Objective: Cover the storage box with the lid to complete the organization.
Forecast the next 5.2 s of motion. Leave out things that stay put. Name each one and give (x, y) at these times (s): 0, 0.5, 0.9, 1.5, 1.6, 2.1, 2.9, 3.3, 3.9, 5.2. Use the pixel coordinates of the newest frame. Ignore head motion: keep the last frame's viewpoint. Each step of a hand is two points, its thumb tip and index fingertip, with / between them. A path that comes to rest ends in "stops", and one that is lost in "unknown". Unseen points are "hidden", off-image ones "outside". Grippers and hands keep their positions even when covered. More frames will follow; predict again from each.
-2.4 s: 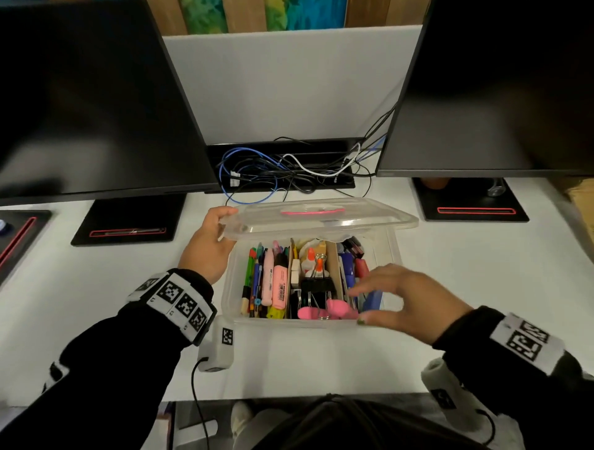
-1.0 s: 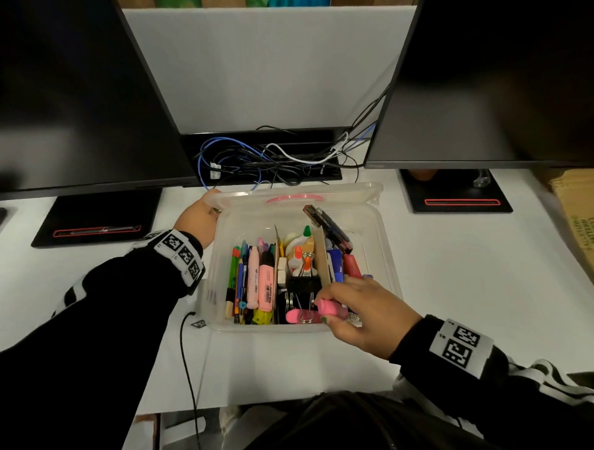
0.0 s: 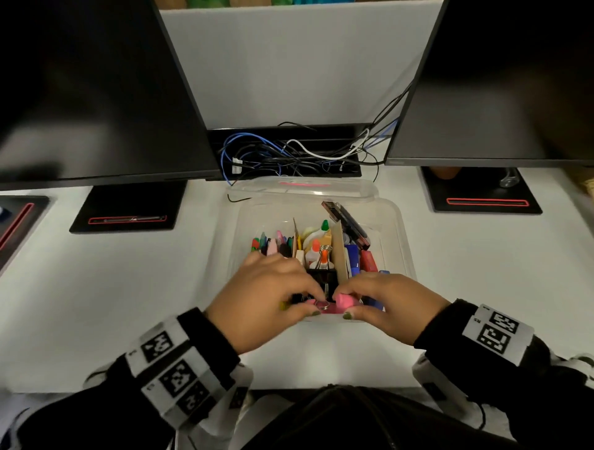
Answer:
pink-handled hole punch: (336, 305) (342, 305) (343, 304) (374, 272) (382, 263) (373, 266) (367, 270) (371, 271) (371, 270) (372, 264)
left hand: (321, 310)/(326, 300) (336, 301)/(336, 297) (320, 269)/(326, 272) (330, 284)/(333, 285) (330, 293)/(333, 293) (328, 305)/(332, 302) (327, 304)/(330, 300) (326, 304)/(331, 301) (326, 305)/(336, 303) (242, 185)/(247, 174)
right hand: (339, 308)/(328, 297) (354, 314)/(350, 310) (358, 307)/(348, 303) (382, 258)/(367, 247) (387, 245)/(379, 233) (373, 233)/(376, 223) (365, 242)/(373, 248) (372, 245)/(379, 235) (382, 245)/(374, 231) (382, 190)/(366, 188)

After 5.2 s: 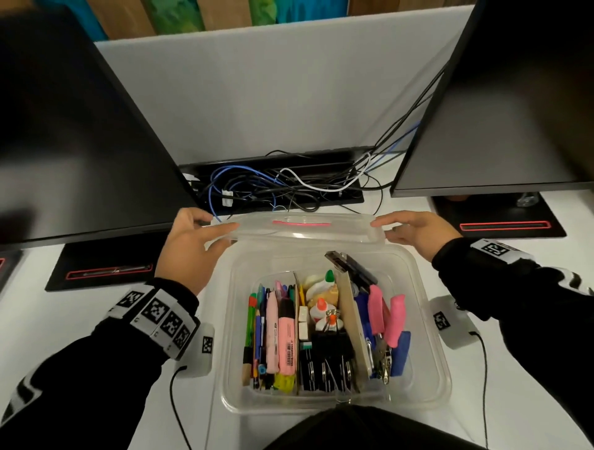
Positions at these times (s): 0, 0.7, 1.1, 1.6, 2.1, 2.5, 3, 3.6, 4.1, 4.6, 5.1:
clear plastic lid with pink handle: (301, 227) (337, 291) (345, 342) (334, 339) (332, 328) (332, 324) (332, 323) (333, 324) (331, 325) (328, 321) (321, 327)
left hand: (232, 237)/(238, 223) (250, 370)/(251, 334) (256, 431)/(262, 393) (253, 396)/(260, 364) (235, 336)/(226, 297) (225, 329)/(222, 296) (237, 336)/(223, 300) (225, 325)/(223, 294) (232, 326)/(227, 295) (235, 325)/(228, 293) (232, 325)/(222, 286)
right hand: (391, 230)/(373, 228) (429, 284)/(426, 273) (439, 332)/(433, 327) (425, 331)/(419, 323) (425, 318)/(429, 290) (422, 305)/(427, 285) (422, 301)/(427, 283) (421, 288)/(426, 280) (419, 293)/(425, 299) (418, 289)/(421, 291) (419, 294)/(426, 297)

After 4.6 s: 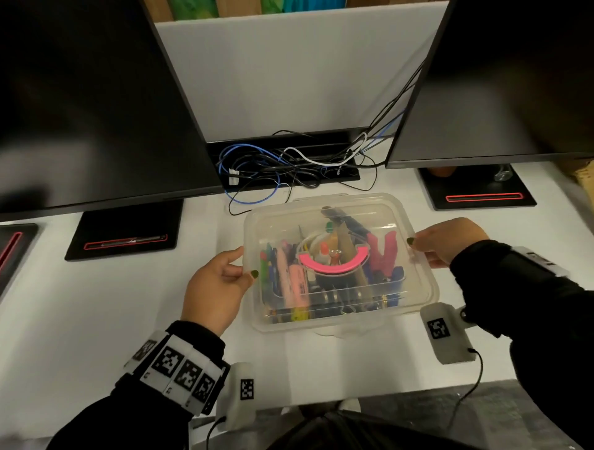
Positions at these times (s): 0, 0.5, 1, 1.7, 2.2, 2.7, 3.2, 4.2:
clear plastic lid with pink handle: (337, 260) (329, 264) (329, 261) (341, 258) (338, 256) (334, 256) (337, 258) (349, 264)
left hand: (254, 270)/(246, 245) (251, 271)/(241, 239) (354, 332)/(352, 265) (347, 335)/(346, 277) (360, 332)/(347, 278) (347, 335)/(345, 280) (358, 346)/(345, 282) unknown
right hand: (411, 240)/(413, 244) (412, 242)/(417, 248) (344, 209)/(334, 185) (330, 208)/(322, 204) (327, 205)/(318, 200) (326, 205)/(326, 203) (325, 206)/(324, 204) outside

